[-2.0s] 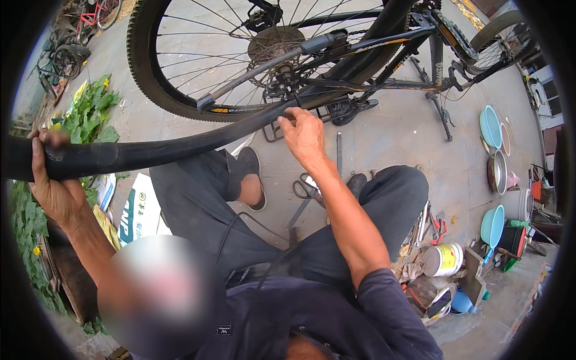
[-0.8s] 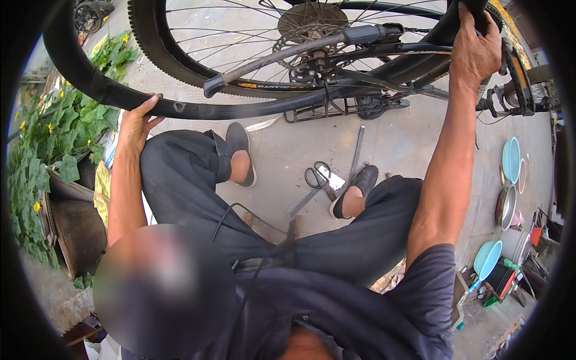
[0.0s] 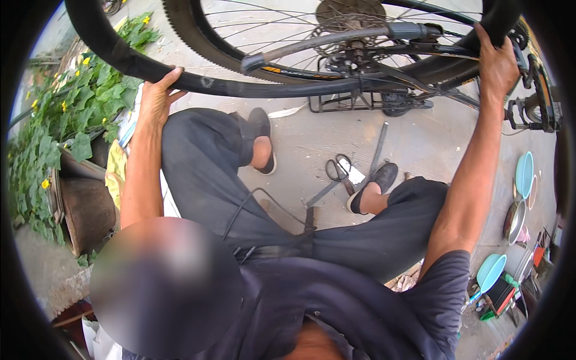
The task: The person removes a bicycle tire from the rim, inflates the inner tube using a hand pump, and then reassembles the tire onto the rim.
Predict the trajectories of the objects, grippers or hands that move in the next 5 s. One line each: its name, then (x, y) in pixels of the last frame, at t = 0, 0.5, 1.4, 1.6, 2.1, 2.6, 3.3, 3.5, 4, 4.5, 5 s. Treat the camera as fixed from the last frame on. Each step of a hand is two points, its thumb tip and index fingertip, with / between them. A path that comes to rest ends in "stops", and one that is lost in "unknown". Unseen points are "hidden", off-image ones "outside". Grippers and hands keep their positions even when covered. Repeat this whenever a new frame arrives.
black bicycle inner tube: (220, 87) (192, 98) (174, 126) (177, 125) (134, 134) (133, 154) (128, 157) (126, 158) (147, 152) stops
left hand: (176, 69)/(175, 66) (137, 76)/(147, 80) (101, 114)/(126, 105) (101, 115)/(126, 96) (139, 130)/(160, 106) (136, 146)/(154, 123) (125, 151)/(144, 128) (124, 148)/(143, 127) (120, 148)/(141, 126) (116, 152)/(138, 125) (112, 158)/(134, 129)

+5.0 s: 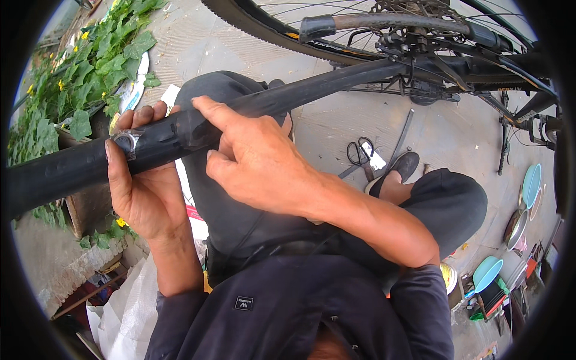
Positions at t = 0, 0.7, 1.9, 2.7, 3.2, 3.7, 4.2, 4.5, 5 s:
black bicycle inner tube: (153, 144) (152, 144) hidden outside outside outside (163, 23) (164, 32) (177, 34)
left hand: (102, 154)/(129, 111) (105, 147)/(125, 110) (111, 37)/(102, 35) (154, 31)/(137, 25) outside (201, 12)/outside (179, 29)/(165, 18) (184, 45)/(171, 32) (189, 55)/(182, 39)
right hand: (221, 153)/(208, 100) (232, 172)/(190, 131) unknown

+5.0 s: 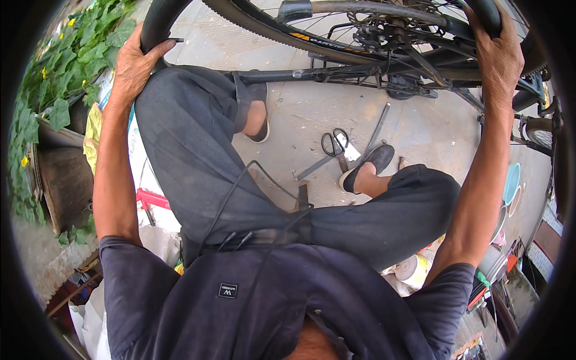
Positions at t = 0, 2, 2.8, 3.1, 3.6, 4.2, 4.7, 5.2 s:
black bicycle inner tube: (162, 16) (141, 4) outside outside hidden hidden hidden outside
orange hand pump with black hose: hidden hidden hidden (343, 314) (343, 314) (343, 314) (346, 312) (358, 302)
left hand: (171, 40)/(165, 24) (135, 18)/(143, 15) outside (182, 1)/(171, 2) outside outside outside outside
right hand: (472, 6)/outside (492, 37)/(498, 31) (484, 244)/(489, 239) (377, 252)/(381, 250) (347, 297)/(351, 301) (325, 264)/(326, 271) (346, 313)/(347, 315) (337, 316)/(341, 318)

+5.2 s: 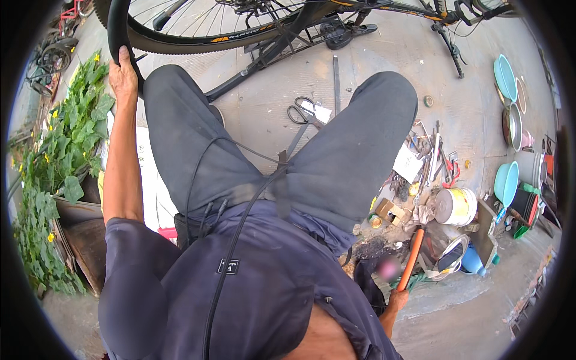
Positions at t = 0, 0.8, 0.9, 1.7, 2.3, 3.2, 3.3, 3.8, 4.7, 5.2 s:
black bicycle inner tube: (118, 27) (208, 74) (204, 75) (164, 42) (166, 63) (148, 40) (149, 49) (141, 64) (153, 95) (153, 97)
orange hand pump with black hose: (409, 265) (384, 89) (371, 87) (256, 90) (201, 114) (158, 85) (165, 94) (194, 90) (169, 80) (159, 79)
left hand: (125, 46)/(125, 57) (141, 54)/(139, 58) (140, 54)/(138, 58) (162, 83)/(140, 71) (148, 114)/(137, 101) (132, 80)/(131, 68) (132, 88)/(130, 75) (125, 108)/(120, 91) (143, 132)/(144, 113) (148, 136)/(146, 115)
right hand: (395, 290)/(401, 292) (444, 169)/(453, 157) (438, 164)/(447, 150) (295, 99)/(302, 99) (225, 132)/(247, 135) (200, 92)/(207, 109) (203, 105)/(215, 121) (240, 76)/(248, 83) (214, 53)/(210, 66) (203, 45)/(199, 61)

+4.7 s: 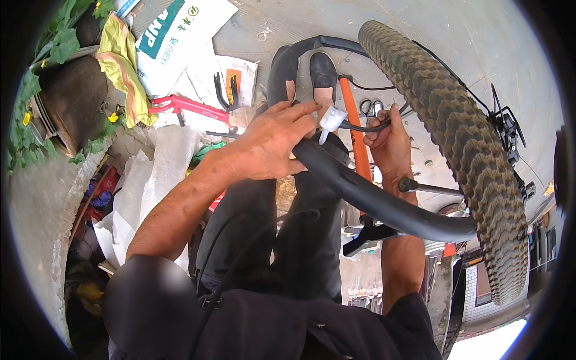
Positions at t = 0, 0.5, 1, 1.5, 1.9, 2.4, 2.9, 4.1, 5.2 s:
black bicycle inner tube: (347, 184) (345, 185) (342, 177) (341, 163) (340, 166) (341, 170) (340, 175) (344, 181) (337, 185)
left hand: (301, 161)/(307, 132) (300, 162)/(312, 145) (305, 156)/(312, 139) (296, 139)/(301, 110) (302, 110)/(309, 117) (307, 118)/(307, 121) (312, 123)/(310, 127) (324, 126)/(314, 123) (320, 136)/(320, 139)
right hand: (395, 105)/(382, 116) (400, 86)/(382, 100) (342, 118)/(331, 108) (343, 114)/(330, 108) (338, 121)/(328, 110) (343, 133)/(339, 116) (342, 138)/(335, 123) (354, 111)/(345, 125) (335, 136)/(335, 132)

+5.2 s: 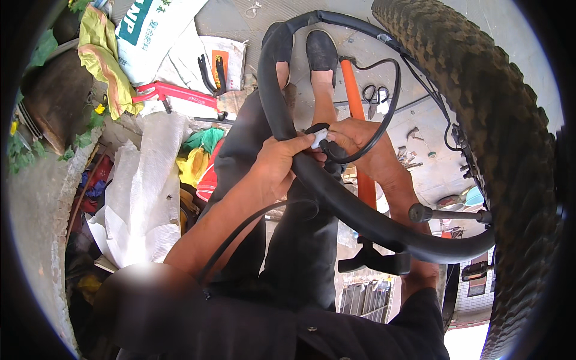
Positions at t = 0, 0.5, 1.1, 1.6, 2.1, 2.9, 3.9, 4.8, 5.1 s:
black bicycle inner tube: (333, 193) (335, 193) (335, 193) (339, 188) (338, 182) (386, 181) (410, 206) (420, 243) (423, 257)
orange hand pump with black hose: (364, 166) (365, 162) (362, 145) (358, 131) (362, 149) (363, 180) (358, 190) (365, 180) (370, 305)
left hand: (314, 134)/(314, 137) (318, 134)/(315, 129) (317, 137)/(313, 127) (325, 130)/(322, 122) (301, 114)/(304, 118) (330, 167)/(368, 138) (337, 200)/(360, 173) (357, 230)/(389, 224) (362, 247)/(405, 240)
right hand: (333, 135)/(333, 129) (360, 110)/(331, 144) (351, 119)/(317, 139) (350, 133)/(330, 146) (374, 106)/(351, 120) (349, 221)/(369, 212) (361, 221)/(363, 221) (358, 199)/(369, 192) (358, 348)/(369, 342)

